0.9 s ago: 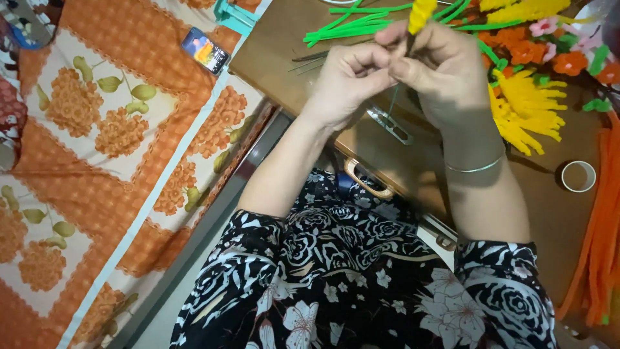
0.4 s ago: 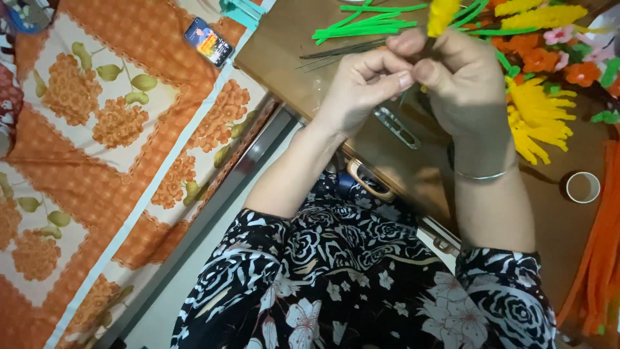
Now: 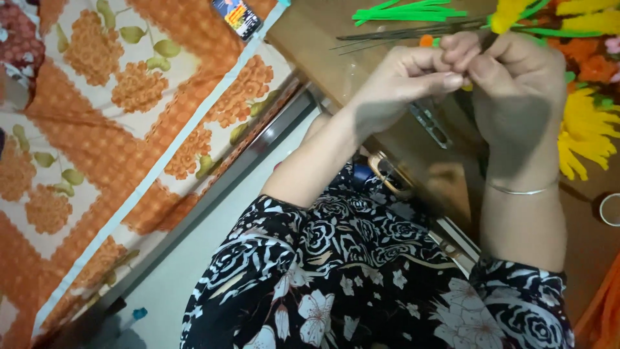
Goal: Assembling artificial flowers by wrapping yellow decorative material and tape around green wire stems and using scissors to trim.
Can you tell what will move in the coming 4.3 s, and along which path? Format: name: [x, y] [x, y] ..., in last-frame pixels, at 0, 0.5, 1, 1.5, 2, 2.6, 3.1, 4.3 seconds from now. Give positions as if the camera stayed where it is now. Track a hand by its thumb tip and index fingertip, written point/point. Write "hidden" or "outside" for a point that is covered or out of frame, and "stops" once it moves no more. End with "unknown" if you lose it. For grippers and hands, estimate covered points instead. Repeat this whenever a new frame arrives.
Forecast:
wire stem with yellow flower head: [486, 44] [488, 45] [477, 37] [478, 32] [477, 32] [479, 32] [472, 37] outside
left hand: [459, 81]/[456, 85] [456, 85]/[462, 84] [454, 81]/[455, 83] [456, 78]/[457, 80] [452, 79]/[452, 79] [448, 80]/[444, 89] [439, 90]/[435, 94] [439, 46]/[441, 52]
right hand: [469, 62]/[465, 66] [468, 65]/[457, 67] [469, 49]/[455, 56] [460, 56]/[462, 37] [454, 59]/[461, 44] [449, 55]/[458, 67] [463, 63]/[441, 64] [567, 222]/[601, 208]

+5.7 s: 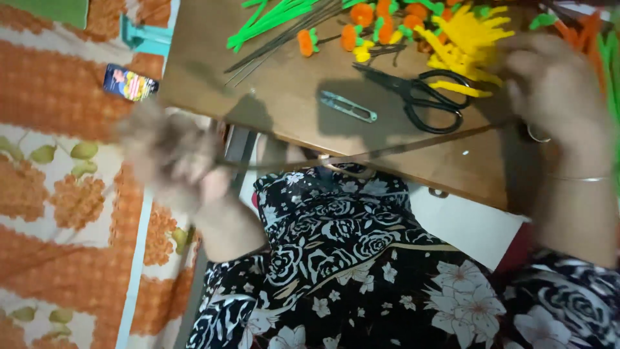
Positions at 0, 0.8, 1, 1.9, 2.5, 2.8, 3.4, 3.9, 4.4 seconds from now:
wire stem with yellow flower head: hidden [158, 95] [168, 91] [232, 65] [260, 59] [262, 52] [271, 46] [294, 33] [306, 36]
small bunch of green pipe cleaners: hidden hidden hidden [283, 15] [259, 56] [260, 51] [284, 48] [275, 66] [275, 66]
left hand: [142, 142]/[116, 138] [200, 125]/[200, 124] [207, 121]/[205, 121] [250, 93]/[250, 89] [274, 91]/[277, 93] [277, 90]/[279, 91] [283, 80]/[284, 82] [308, 77]/[304, 74] [314, 85]/[310, 89]

